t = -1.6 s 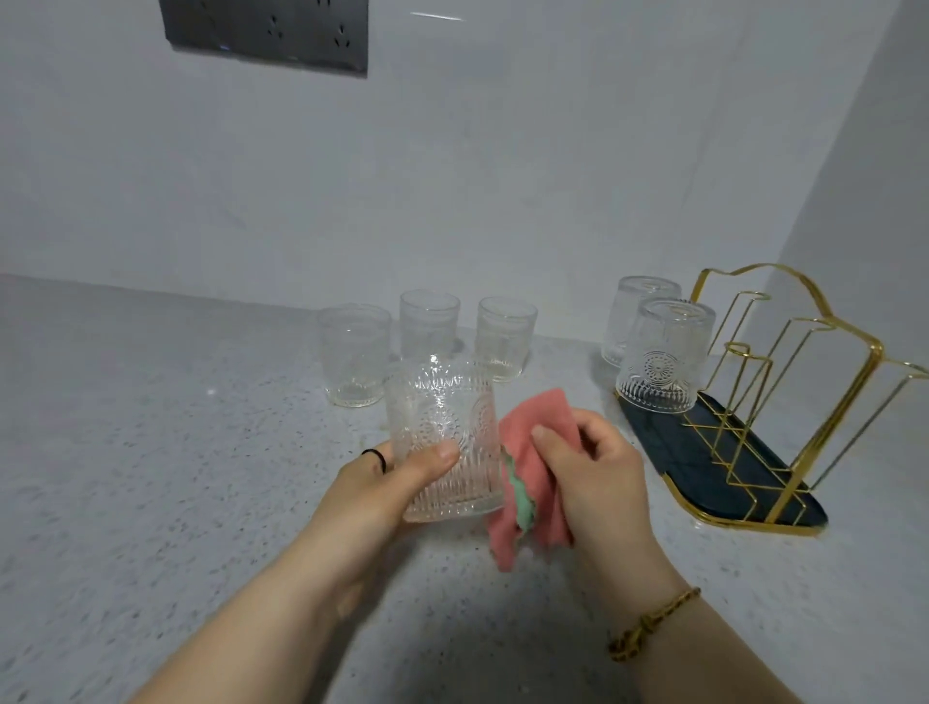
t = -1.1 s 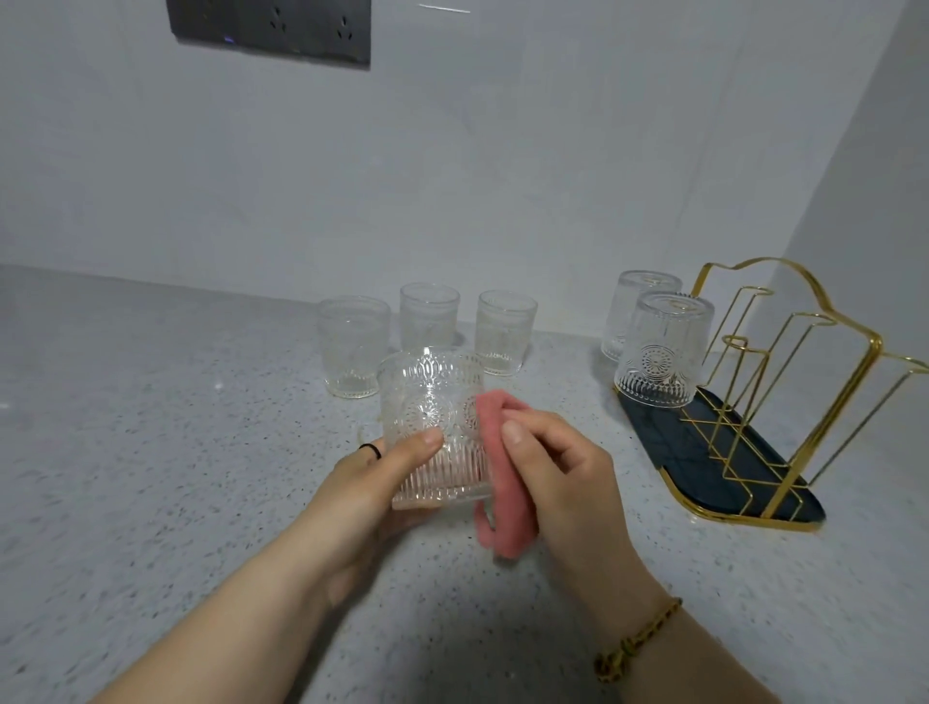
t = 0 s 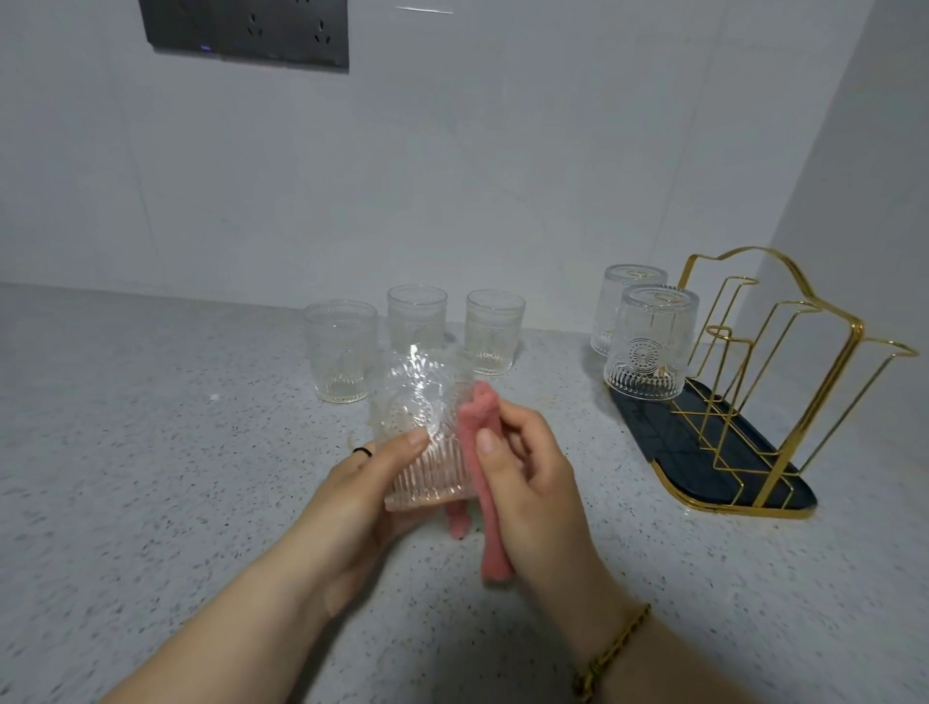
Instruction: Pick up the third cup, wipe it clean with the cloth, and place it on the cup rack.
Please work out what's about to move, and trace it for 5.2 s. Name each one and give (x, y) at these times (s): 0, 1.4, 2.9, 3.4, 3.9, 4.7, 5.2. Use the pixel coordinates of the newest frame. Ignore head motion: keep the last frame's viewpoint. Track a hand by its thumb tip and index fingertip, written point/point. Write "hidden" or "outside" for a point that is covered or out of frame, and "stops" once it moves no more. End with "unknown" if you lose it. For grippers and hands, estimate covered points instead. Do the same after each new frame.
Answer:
clear embossed glass cup: (424, 428) (431, 426) (419, 394) (430, 407) (447, 418) (428, 393) (446, 419)
pink and green cloth: (483, 472) (496, 472) (476, 468) (496, 440) (499, 432) (486, 472) (503, 423)
left hand: (446, 435)/(463, 446) (467, 457)/(465, 453) (438, 422)/(410, 403) (438, 437)/(439, 413) (445, 450)/(453, 436) (407, 417)/(412, 400) (472, 478)/(478, 460)
right hand: (464, 429)/(456, 398) (483, 425)/(468, 402) (450, 439)/(456, 387) (452, 440)/(468, 369) (469, 430)/(459, 347) (463, 438)/(452, 395) (476, 426)/(476, 351)

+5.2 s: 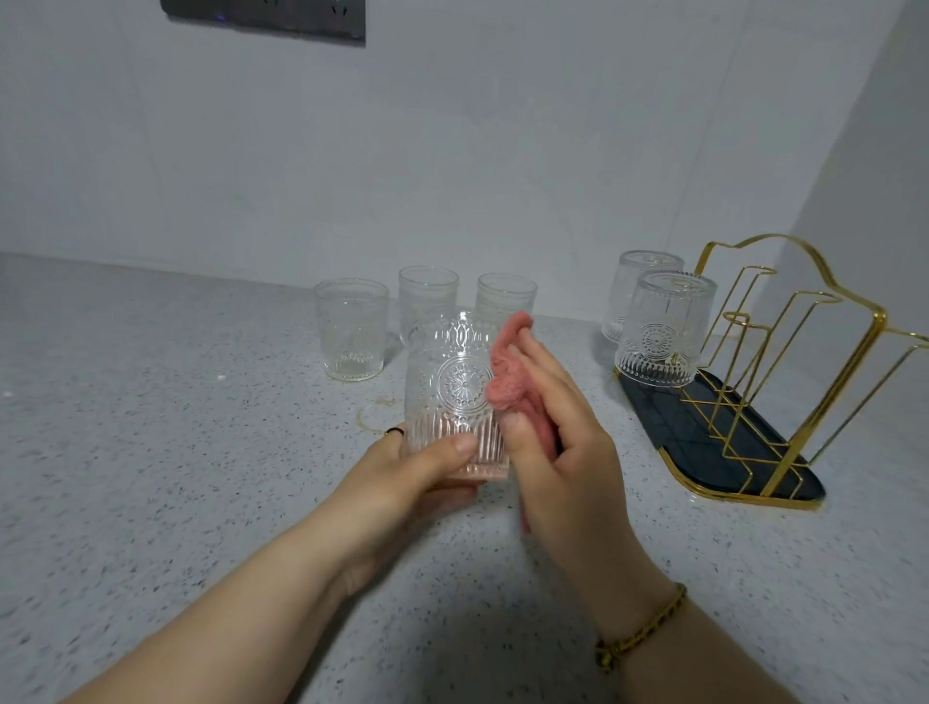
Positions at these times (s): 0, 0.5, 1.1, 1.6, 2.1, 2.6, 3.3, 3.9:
clear embossed glass cup: (459, 396) (431, 388) (445, 379) (430, 396) (416, 385) (444, 388) (462, 398) (459, 395)
pink and green cloth: (518, 399) (488, 427) (508, 442) (487, 424) (481, 458) (506, 439) (526, 410) (526, 405)
left hand: (484, 454)/(489, 439) (466, 425)/(471, 426) (462, 413)/(460, 408) (472, 416)/(485, 431) (433, 415)/(459, 426) (448, 433)/(482, 430) (479, 454)/(483, 430) (459, 445)/(480, 435)
right hand: (491, 402)/(493, 326) (469, 430)/(451, 358) (481, 412)/(470, 381) (471, 433)/(463, 358) (466, 426)/(440, 415) (489, 409)/(476, 355) (500, 394)/(502, 322) (502, 404)/(507, 329)

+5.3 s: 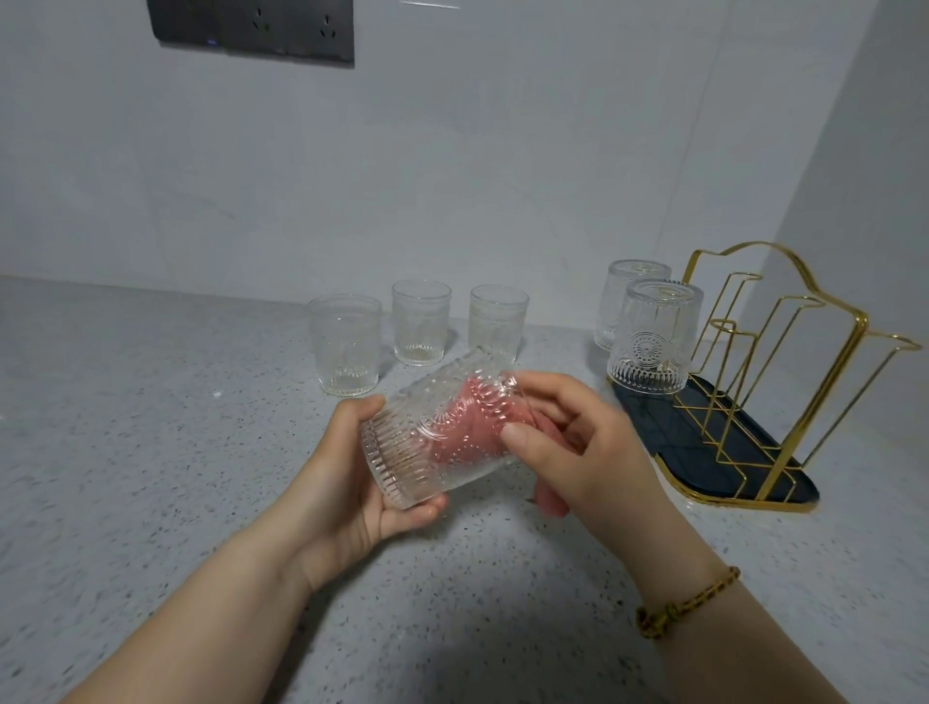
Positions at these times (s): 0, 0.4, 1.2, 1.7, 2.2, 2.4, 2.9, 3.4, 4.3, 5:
clear embossed glass cup: (444, 428) (452, 447) (467, 478) (451, 479) (441, 482) (451, 461) (457, 464) (462, 470) (451, 481) (467, 466)
pink and green cloth: (489, 430) (475, 464) (457, 476) (445, 492) (437, 494) (456, 468) (457, 468) (461, 467) (443, 498) (468, 463)
left hand: (392, 395)/(449, 426) (402, 399)/(470, 478) (438, 436)/(456, 469) (426, 433)/(448, 449) (420, 427)/(445, 451) (434, 434)/(452, 435) (448, 438)/(466, 442) (456, 455)/(467, 443) (429, 433)/(451, 450) (450, 468)/(474, 451)
right hand: (486, 431)/(499, 393) (451, 517)/(455, 489) (448, 495)/(441, 484) (437, 544)/(396, 490) (430, 552)/(398, 503) (442, 513)/(424, 477) (446, 511)/(423, 482) (449, 507)/(421, 457) (442, 545)/(415, 495) (451, 493)/(434, 463)

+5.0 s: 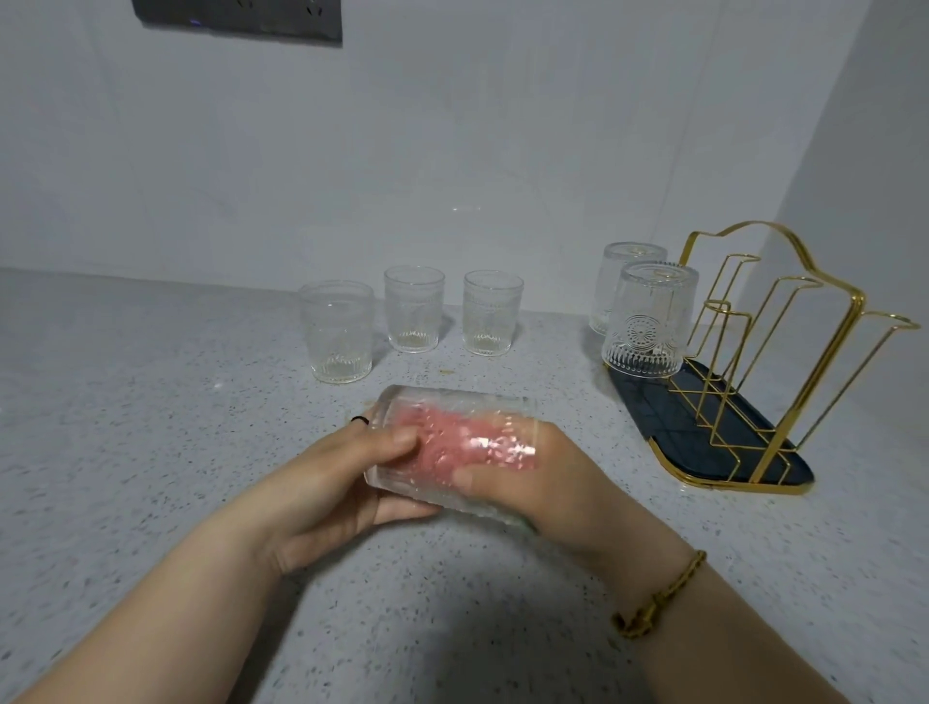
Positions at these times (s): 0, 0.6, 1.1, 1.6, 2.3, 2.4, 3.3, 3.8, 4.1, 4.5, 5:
clear embossed glass cup: (454, 450) (409, 407) (435, 428) (424, 419) (445, 441) (444, 442) (441, 456) (442, 451) (444, 432) stops
pink and green cloth: (456, 447) (532, 421) (533, 434) (506, 424) (507, 484) (504, 485) (513, 447) (513, 447) (509, 485) (510, 475) (516, 469)
left hand: (434, 451)/(463, 435) (387, 408)/(413, 388) (391, 445)/(438, 395) (373, 430)/(424, 389) (435, 389)/(454, 413) (420, 391)/(452, 409) (397, 394)/(449, 419) (394, 384)/(448, 436) (408, 365)/(450, 391) (403, 389)/(443, 393) (426, 398)/(454, 406)
right hand: (438, 478)/(422, 448) (522, 410)/(507, 392) (531, 377)/(520, 383) (482, 419)/(511, 388) (489, 399)/(480, 416) (484, 405)/(476, 419) (486, 403)/(492, 408) (487, 403)/(494, 410) (489, 401)/(482, 415) (493, 399)/(484, 409) (501, 393)/(494, 401)

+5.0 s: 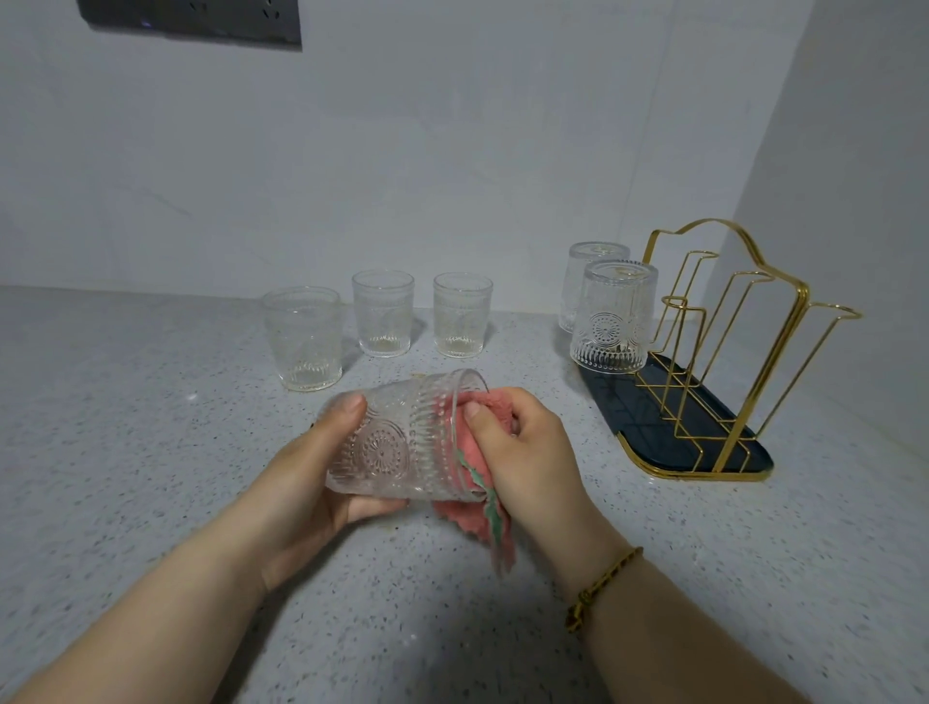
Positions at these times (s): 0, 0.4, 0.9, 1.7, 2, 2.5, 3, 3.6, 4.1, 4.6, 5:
clear embossed glass cup: (406, 438) (359, 390) (380, 389) (344, 381) (352, 382) (326, 375) (354, 396) (403, 401) (449, 398) (637, 269) (667, 327)
pink and green cloth: (482, 470) (448, 441) (469, 445) (410, 511) (449, 467) (431, 482) (470, 450) (470, 461) (637, 487) stops
left hand: (385, 402)/(416, 410) (334, 415)/(327, 350) (361, 433)/(370, 361) (409, 417)/(368, 385) (409, 420)/(371, 386) (387, 390)/(363, 381) (392, 417)/(328, 366) (417, 454)/(360, 379) (460, 441)/(421, 366) (648, 250)/(617, 177) (697, 307)/(671, 243)
right hand: (465, 395)/(459, 403) (493, 372)/(442, 381) (466, 396)/(475, 384) (408, 457)/(377, 429) (450, 435)/(423, 406) (441, 449)/(411, 423) (471, 426)/(448, 390) (467, 435)/(461, 396) (641, 455)/(637, 428) stops

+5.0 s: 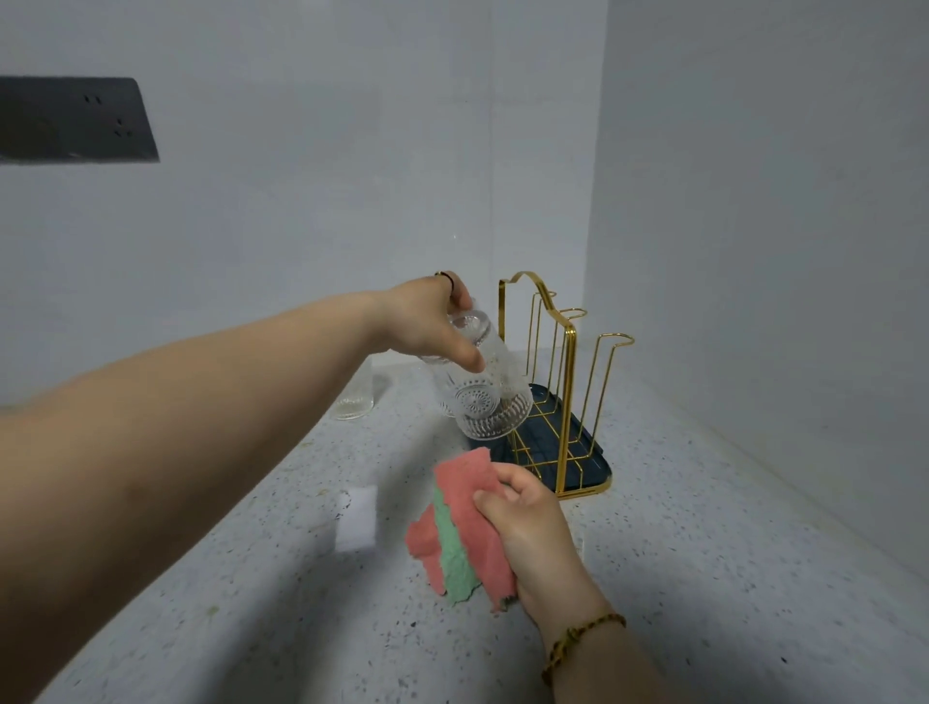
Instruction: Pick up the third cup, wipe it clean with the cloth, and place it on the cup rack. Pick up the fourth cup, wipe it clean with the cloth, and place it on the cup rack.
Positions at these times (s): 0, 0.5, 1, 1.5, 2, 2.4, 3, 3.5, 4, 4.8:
clear embossed glass cup: (478, 376) (481, 400) stops
pink and green cloth: (463, 528) (462, 530) (446, 542) (375, 488) (369, 486) (358, 487) (317, 534) (282, 508) (284, 508) (294, 516)
clear embossed glass cup: (165, 422) (165, 422) (165, 422) (165, 422) (172, 429) (140, 398) (223, 499) (234, 507) (229, 507) (252, 479)
left hand: (488, 358)/(473, 303) (496, 375)/(498, 326) (314, 393)/(321, 386) (183, 456)/(116, 437) (214, 434)/(140, 429) (166, 393)/(165, 399) (229, 502)/(275, 498) (233, 509)/(285, 503) (231, 510)/(287, 508) (225, 476)/(259, 482)
right hand: (466, 495)/(459, 472) (465, 494)/(458, 466) (434, 503)/(435, 492) (378, 450)/(379, 446) (371, 446)/(372, 445) (357, 451)/(355, 451) (294, 483)/(296, 480) (258, 491)/(249, 455) (262, 492)/(256, 438) (232, 531)/(280, 443)

